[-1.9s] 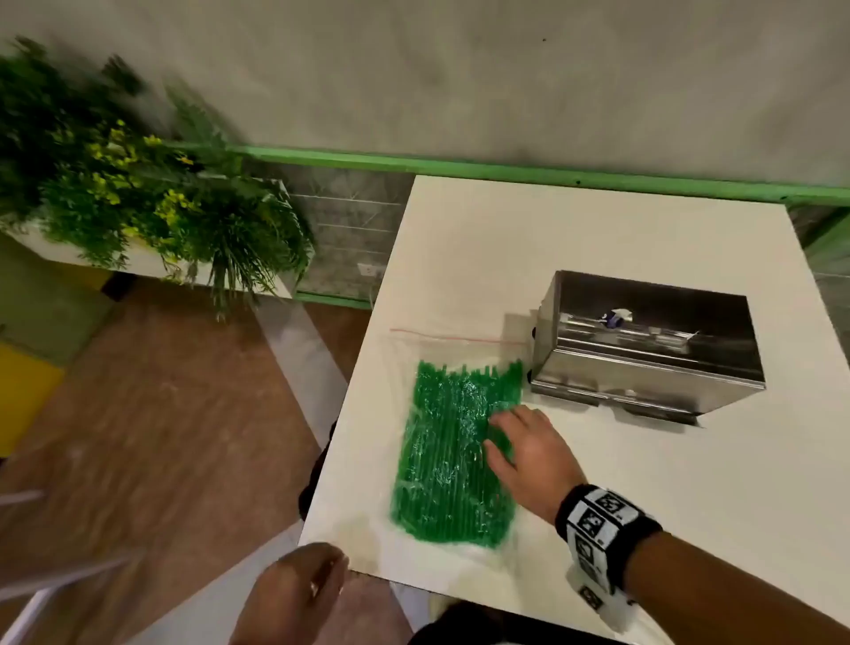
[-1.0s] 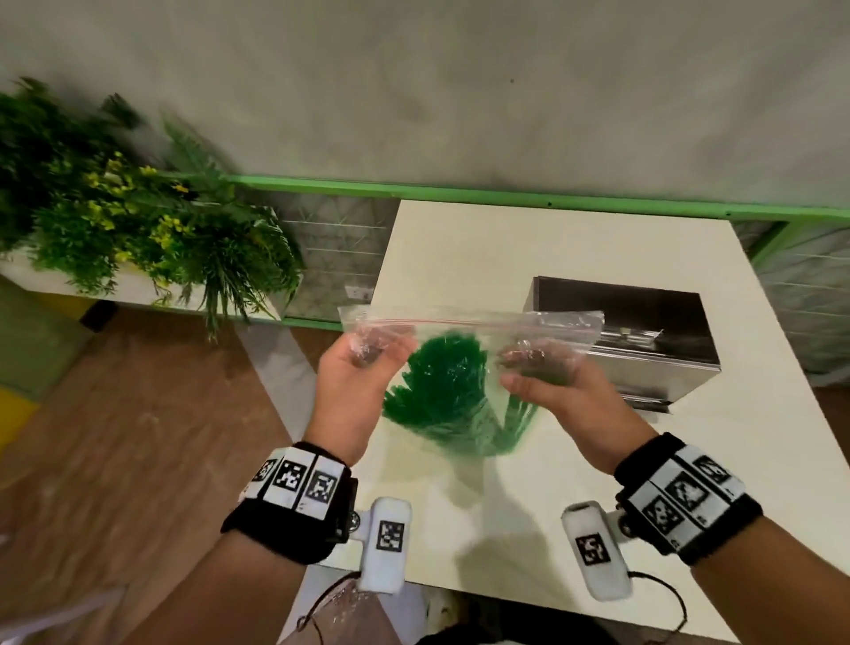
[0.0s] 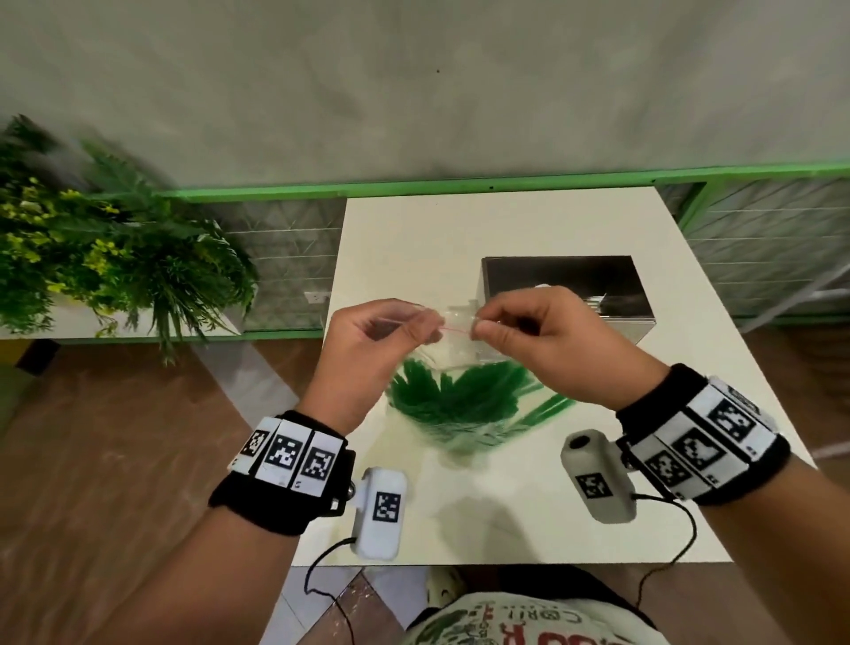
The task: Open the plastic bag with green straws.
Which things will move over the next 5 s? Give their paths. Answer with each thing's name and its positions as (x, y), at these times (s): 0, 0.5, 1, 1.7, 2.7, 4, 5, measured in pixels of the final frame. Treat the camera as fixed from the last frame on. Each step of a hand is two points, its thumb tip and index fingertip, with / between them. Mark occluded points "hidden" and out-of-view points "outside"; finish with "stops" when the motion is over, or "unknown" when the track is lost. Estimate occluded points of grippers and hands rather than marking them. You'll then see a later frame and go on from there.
clear plastic zip bag: (467, 379) (479, 378) (463, 410) (458, 405) (460, 374) (467, 364) (471, 383)
bunch of green straws: (465, 402) (484, 400) (465, 426) (457, 426) (456, 390) (457, 389) (474, 404)
left hand: (432, 319)/(435, 316) (425, 310)/(405, 311) (466, 351)/(455, 355) (448, 346)/(456, 350) (409, 330)/(406, 339) (405, 349)/(399, 343) (448, 385)/(466, 378)
right hand: (476, 326)/(473, 337) (464, 319)/(464, 332) (461, 333)/(473, 336) (449, 343)/(462, 355) (520, 339)/(528, 342) (565, 344)/(531, 317) (504, 444)/(489, 357)

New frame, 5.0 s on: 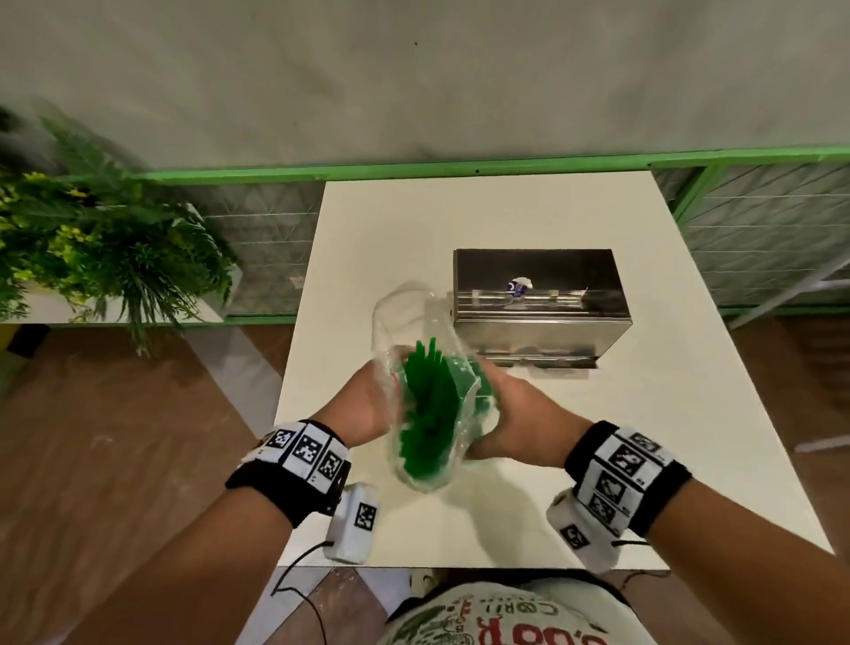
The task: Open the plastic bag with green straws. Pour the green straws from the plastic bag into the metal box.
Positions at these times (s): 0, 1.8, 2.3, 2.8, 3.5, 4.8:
clear plastic zip bag: (428, 388) (476, 420) (464, 445) (450, 458) (447, 446) (435, 339)
bunch of green straws: (430, 410) (479, 409) (477, 407) (457, 444) (463, 383) (461, 311)
left hand: (406, 389)/(426, 381) (477, 492)/(434, 374) (457, 461)/(459, 407) (439, 431)/(452, 428) (456, 469)/(443, 400) (488, 324)/(462, 304)
right hand: (459, 454)/(449, 360) (468, 445)/(469, 449) (474, 454)/(463, 415) (449, 499)/(455, 421) (437, 473)/(428, 420) (473, 336)/(439, 327)

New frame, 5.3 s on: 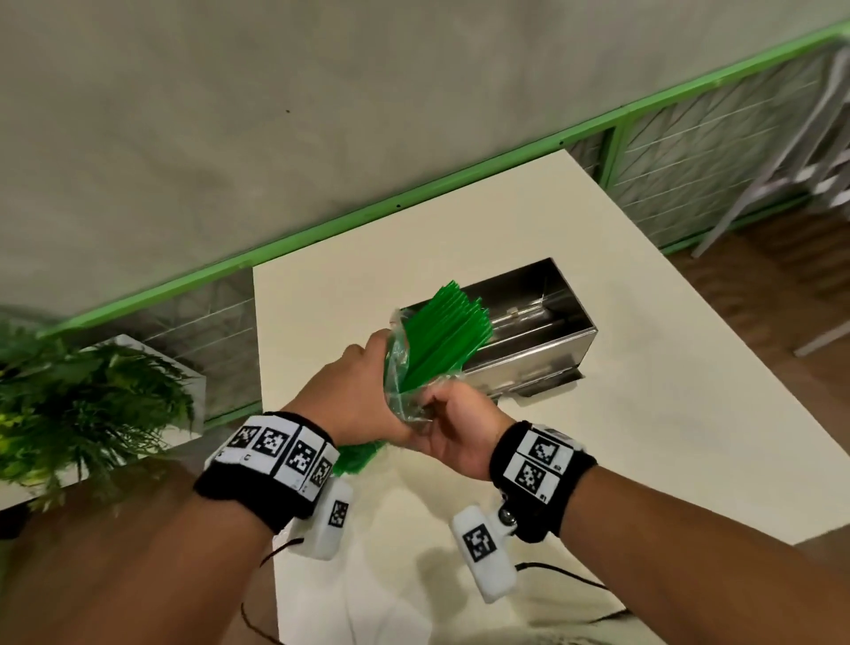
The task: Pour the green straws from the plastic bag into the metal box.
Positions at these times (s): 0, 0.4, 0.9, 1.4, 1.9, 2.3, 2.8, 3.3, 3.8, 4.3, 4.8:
clear plastic zip bag: (404, 396) (398, 394) (394, 421) (335, 446) (318, 403) (292, 331) (308, 224) (347, 227) (360, 232) (335, 240) (346, 242)
bunch of green straws: (422, 362) (410, 357) (432, 320) (395, 368) (387, 361) (379, 341) (372, 265) (404, 285) (408, 291) (401, 283) (410, 300)
left hand: (424, 444)/(391, 335) (405, 414)/(382, 345) (405, 419)/(391, 369) (267, 485)/(257, 462) (424, 386)/(404, 383) (413, 321)/(401, 318) (419, 263)/(402, 249) (448, 288)/(427, 275) (444, 312)/(425, 286) (434, 295)/(413, 279) (438, 310)/(416, 290)
right hand: (414, 407)/(391, 396) (418, 431)/(411, 422) (426, 408)/(363, 317) (419, 396)/(392, 339) (415, 394)/(403, 337) (414, 380)/(398, 324) (399, 328)/(389, 259) (423, 347)/(420, 286) (461, 347)/(431, 303) (431, 340)/(403, 266) (432, 343)/(413, 288)

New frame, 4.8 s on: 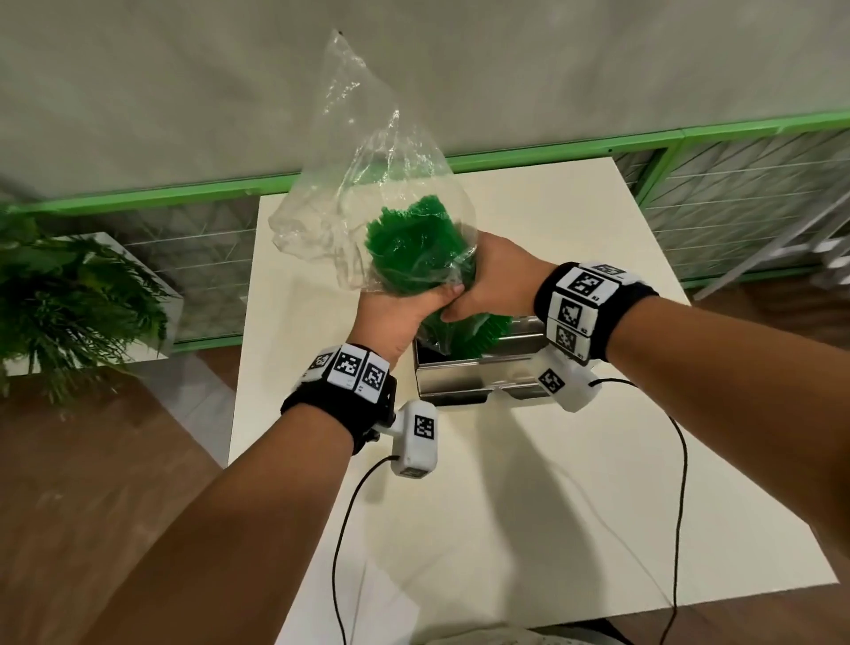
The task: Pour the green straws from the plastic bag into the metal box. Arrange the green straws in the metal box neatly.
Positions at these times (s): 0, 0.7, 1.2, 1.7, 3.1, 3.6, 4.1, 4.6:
clear plastic zip bag: (379, 193) (384, 184) (394, 146) (340, 157) (226, 35) outside (289, 416) (442, 418)
bunch of green straws: (433, 273) (439, 273) (451, 278) (434, 303) (438, 311) stops
left hand: (459, 290)/(440, 263) (463, 285)/(442, 259) (465, 270)/(439, 231) (420, 282)/(379, 233) (391, 206)/(353, 171) (220, 227)/(213, 224) (322, 415)/(299, 421) (286, 423)/(253, 433)
right hand: (444, 324)/(435, 261) (455, 316)/(436, 259) (456, 299)/(436, 237) (412, 317)/(399, 262) (357, 258)/(324, 184) (413, 281)/(400, 202) (595, 435)/(575, 417) (534, 370)/(526, 313)

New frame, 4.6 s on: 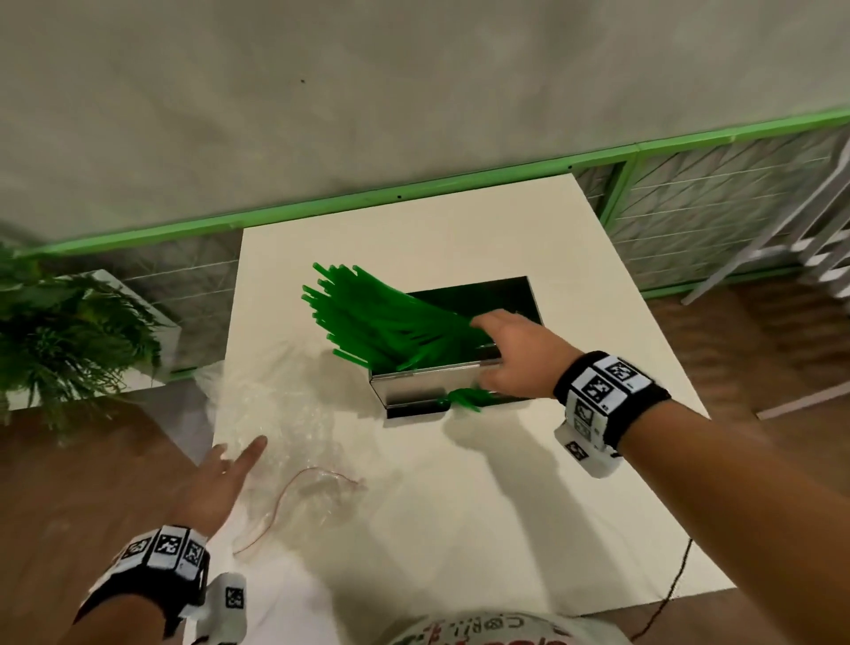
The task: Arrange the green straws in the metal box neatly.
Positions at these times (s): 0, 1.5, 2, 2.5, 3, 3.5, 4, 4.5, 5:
bunch of green straws: (392, 326) (388, 327) (388, 326) (383, 323) (376, 323) (373, 318) (376, 321) (395, 323) (392, 323)
left hand: (254, 437)/(230, 450) (309, 358)/(275, 333) (338, 370)/(301, 340) (356, 338)/(306, 319) (356, 371)/(293, 337) (380, 339)/(315, 294) (373, 344)/(308, 297) (366, 356)/(304, 313) (374, 369)/(310, 329)
right hand: (478, 377)/(473, 324) (484, 339)/(457, 338) (470, 341)/(455, 336) (459, 344)/(456, 338) (419, 345)/(431, 337) (406, 345)/(417, 333) (401, 327)/(430, 321) (432, 300)/(464, 301) (445, 339)/(455, 328)

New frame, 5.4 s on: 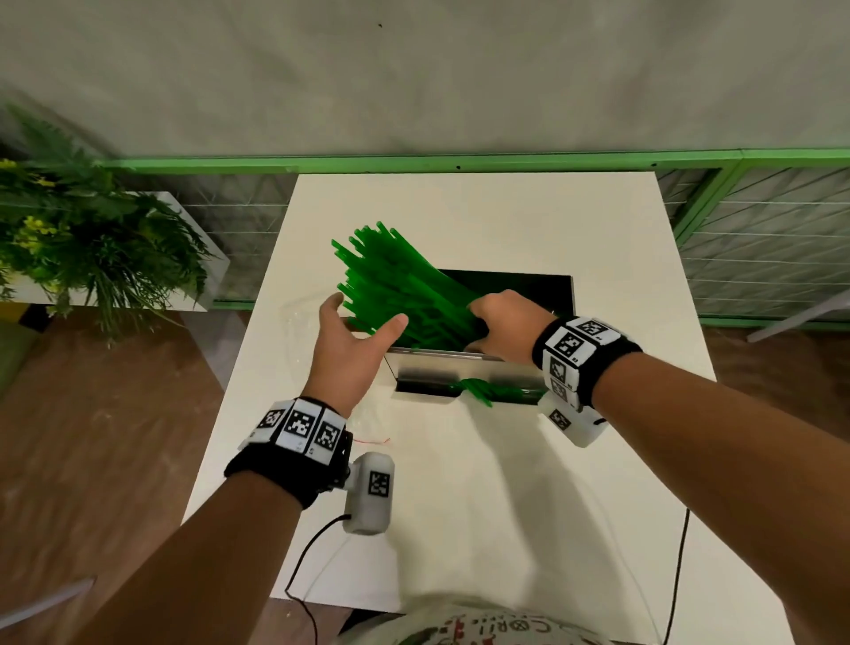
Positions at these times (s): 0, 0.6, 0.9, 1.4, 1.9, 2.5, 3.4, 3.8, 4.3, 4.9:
bunch of green straws: (412, 295) (415, 294) (416, 291) (411, 289) (412, 288) (407, 291) (407, 286) (423, 290) (430, 290) (445, 291)
left hand: (400, 314)/(346, 292) (406, 315)/(385, 303) (400, 306)/(388, 302) (393, 315)/(383, 311) (373, 332)/(357, 311) (373, 345)/(328, 301) (363, 265)/(354, 246) (425, 285)/(421, 270) (416, 262)/(439, 260) (441, 262)/(448, 262)
right hand: (465, 350)/(477, 338) (470, 349)/(474, 306) (464, 343)/(474, 304) (456, 338)/(455, 303) (452, 314)/(450, 285) (437, 308)/(433, 288) (435, 336)/(429, 304) (472, 345)/(470, 333) (470, 341)/(464, 326) (456, 319)/(457, 294)

